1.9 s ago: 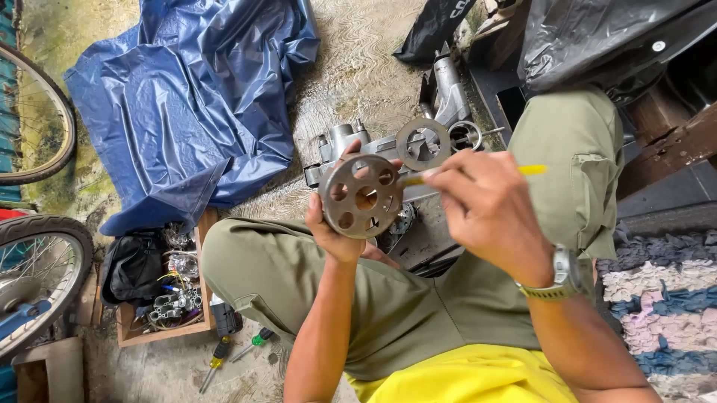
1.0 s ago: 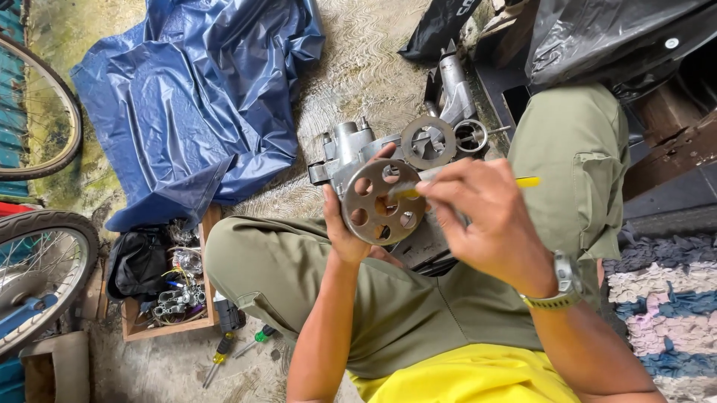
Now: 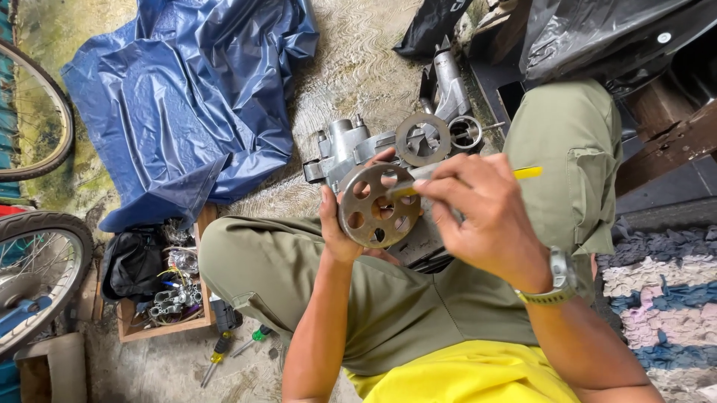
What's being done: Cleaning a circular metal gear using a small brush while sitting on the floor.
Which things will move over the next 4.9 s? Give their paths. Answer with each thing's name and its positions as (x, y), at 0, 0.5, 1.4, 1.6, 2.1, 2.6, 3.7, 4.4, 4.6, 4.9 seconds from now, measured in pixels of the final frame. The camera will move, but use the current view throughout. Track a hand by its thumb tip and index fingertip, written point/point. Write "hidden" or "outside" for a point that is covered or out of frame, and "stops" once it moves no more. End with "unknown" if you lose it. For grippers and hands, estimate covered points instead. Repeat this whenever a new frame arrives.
small yellow brush: (464, 182) (450, 194) (457, 186) (483, 170) (458, 187) (470, 179) (466, 185) (490, 170) (459, 186) (477, 177)
right hand: (428, 192)/(420, 197) (415, 201)/(408, 210) (423, 196)/(416, 201) (446, 175)/(437, 179) (424, 198)/(415, 205) (436, 188)/(427, 191) (431, 192)/(420, 195) (456, 171)/(445, 174) (424, 194)/(414, 199) (443, 185)/(434, 185)

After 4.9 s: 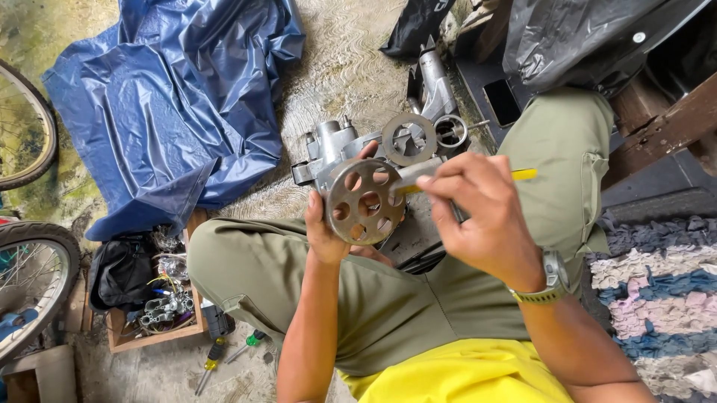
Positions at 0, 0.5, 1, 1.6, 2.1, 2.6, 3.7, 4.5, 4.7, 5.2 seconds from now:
small yellow brush: (463, 181) (447, 189) (485, 171) (453, 180) (470, 169) (475, 168) (474, 172) (460, 174) (461, 175) (451, 182)
left hand: (309, 191)/(366, 145) (305, 188)/(375, 152) (297, 188)/(370, 148) (304, 192)/(370, 157) (302, 191)/(361, 148) (295, 194)/(362, 138) (304, 189)/(374, 146) (307, 189)/(360, 138) (304, 190)/(358, 139) (313, 189)/(365, 141)
right hand: (430, 189)/(420, 190) (416, 199)/(409, 206) (448, 171)/(437, 175) (420, 188)/(410, 197) (434, 177)/(425, 182) (444, 174)/(433, 173) (435, 177)/(426, 174) (425, 181)/(415, 182) (428, 183)/(423, 186) (416, 190)/(413, 196)

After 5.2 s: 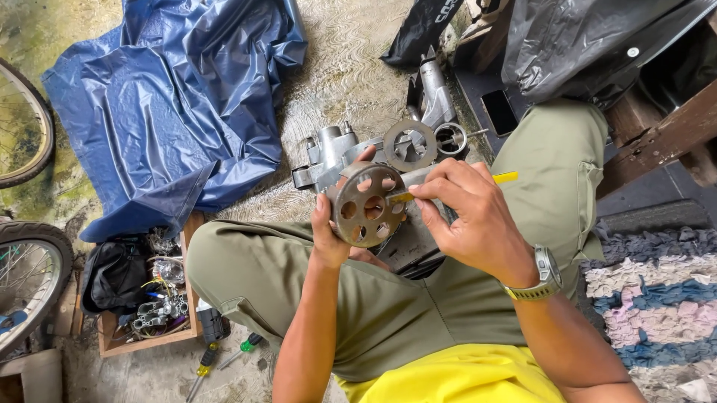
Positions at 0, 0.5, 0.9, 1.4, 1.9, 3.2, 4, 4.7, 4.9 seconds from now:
small yellow brush: (451, 188) (459, 184) (455, 187) (460, 184) (454, 189) (456, 187) (470, 179) (466, 188) (466, 189)
right hand: (417, 196)/(414, 202) (427, 193)/(425, 199) (422, 195)/(420, 201) (430, 191)/(426, 198) (421, 197)/(418, 203) (421, 198)/(422, 203) (432, 187)/(430, 193) (431, 196)/(427, 201) (428, 199)/(429, 208)

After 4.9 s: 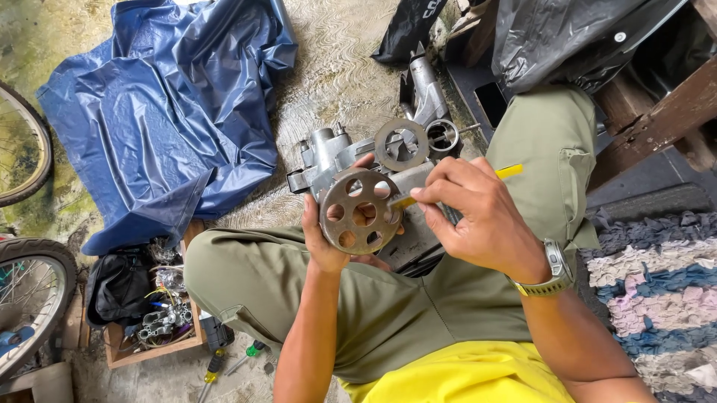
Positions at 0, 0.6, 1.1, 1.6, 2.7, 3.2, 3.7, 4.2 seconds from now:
round metal gear with holes: (361, 210) (363, 211) (363, 218) (378, 217) (383, 219) (382, 218) stops
small yellow brush: (456, 187) (453, 188) (474, 166) (459, 180) (455, 180) (462, 171) (455, 173) (448, 169)
left hand: (301, 194)/(364, 154) (303, 195)/(368, 155) (307, 194)/(379, 157) (321, 192)/(390, 162) (329, 193)/(395, 164) (329, 192)/(392, 158) (331, 193)/(390, 158) (322, 192)/(389, 155)
right hand: (419, 199)/(420, 207) (418, 199)/(419, 207) (436, 166)/(432, 170) (416, 188)/(412, 196) (417, 196)/(413, 202) (426, 184)/(418, 187) (418, 189)/(411, 194) (413, 185)/(407, 191)

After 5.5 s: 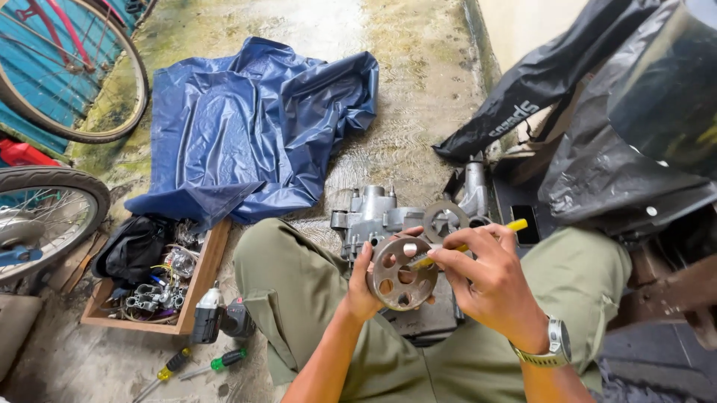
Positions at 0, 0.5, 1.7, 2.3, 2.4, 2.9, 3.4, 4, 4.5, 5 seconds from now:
round metal gear with holes: (403, 273) (404, 283) (411, 286) (407, 289) (408, 286) stops
small yellow brush: (465, 246) (466, 263) (476, 268) (474, 278) (473, 280) (473, 285) (474, 283) (470, 291) (468, 287) (465, 285)
left hand: (367, 240)/(418, 227) (374, 257)/(418, 240) (380, 260)/(427, 246) (378, 259)/(428, 250) (380, 259)/(428, 250) (380, 259)/(429, 250) (378, 259)/(427, 248) (381, 259)/(424, 247) stops
right hand: (443, 266)/(432, 255) (442, 282)/(432, 271) (449, 282)/(440, 271) (444, 287)/(439, 276) (444, 286)/(438, 277) (445, 286)/(442, 278) (446, 283)/(445, 274) (443, 291)/(441, 282) (443, 290)/(439, 280) (439, 287)/(436, 278)

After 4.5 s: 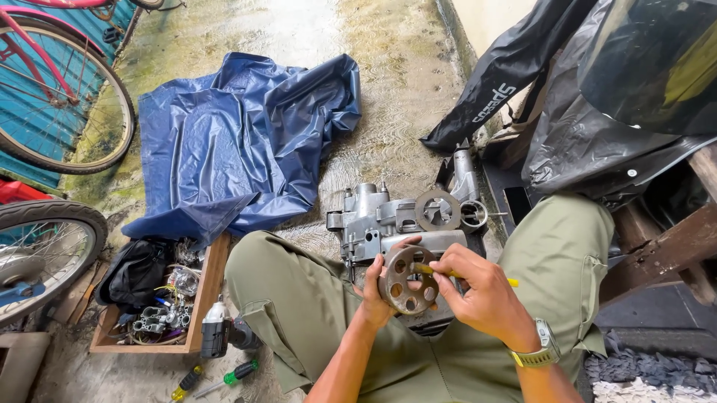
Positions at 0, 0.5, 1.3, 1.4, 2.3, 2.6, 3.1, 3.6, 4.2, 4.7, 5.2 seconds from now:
small yellow brush: (464, 275) (461, 274) (464, 268) (463, 270) (465, 272) (466, 271) (464, 271) (459, 271) (456, 274) (462, 266) (449, 276)
right hand: (440, 281)/(435, 271) (436, 278)/(432, 269) (440, 268)/(438, 259) (439, 271)/(438, 265) (439, 272)/(436, 265) (439, 270)/(438, 263) (440, 269)/(436, 261) (437, 271)/(432, 260) (432, 271)/(428, 261) (438, 260)/(434, 253) (424, 276)/(421, 266)

